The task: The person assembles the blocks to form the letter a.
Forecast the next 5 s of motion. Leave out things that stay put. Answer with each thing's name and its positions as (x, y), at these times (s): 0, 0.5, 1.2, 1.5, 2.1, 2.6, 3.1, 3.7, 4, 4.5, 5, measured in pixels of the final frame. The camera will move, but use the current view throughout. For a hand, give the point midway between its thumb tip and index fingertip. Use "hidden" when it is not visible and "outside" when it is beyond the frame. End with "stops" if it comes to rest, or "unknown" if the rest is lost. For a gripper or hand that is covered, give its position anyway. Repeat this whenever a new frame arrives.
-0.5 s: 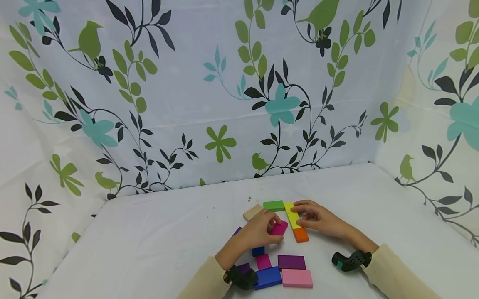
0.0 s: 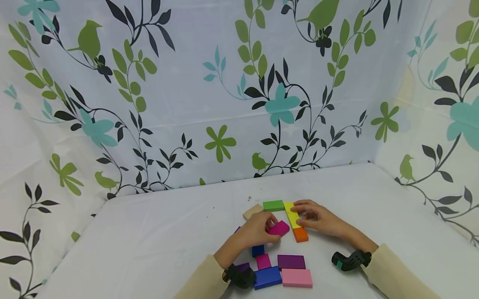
left hand: (275, 232) (276, 235) (279, 237) (279, 237) (279, 237) (275, 235) (270, 235) (263, 236) (262, 238) (259, 240) (259, 243)

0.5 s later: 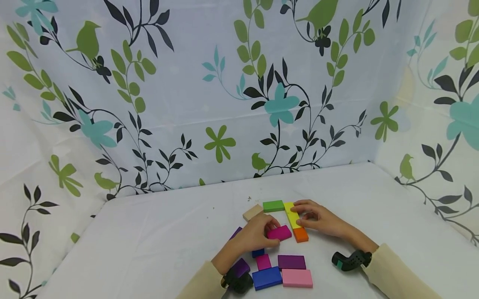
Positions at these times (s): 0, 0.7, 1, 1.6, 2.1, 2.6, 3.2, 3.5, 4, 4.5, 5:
blue block: (258, 252) (258, 252) (258, 252) (258, 252) (258, 252) (258, 252) (258, 252) (256, 242) (257, 242) (258, 243) (260, 245)
left hand: (275, 235) (279, 237) (279, 237) (279, 237) (275, 236) (270, 236) (263, 236) (261, 238) (258, 241) (259, 243) (260, 245)

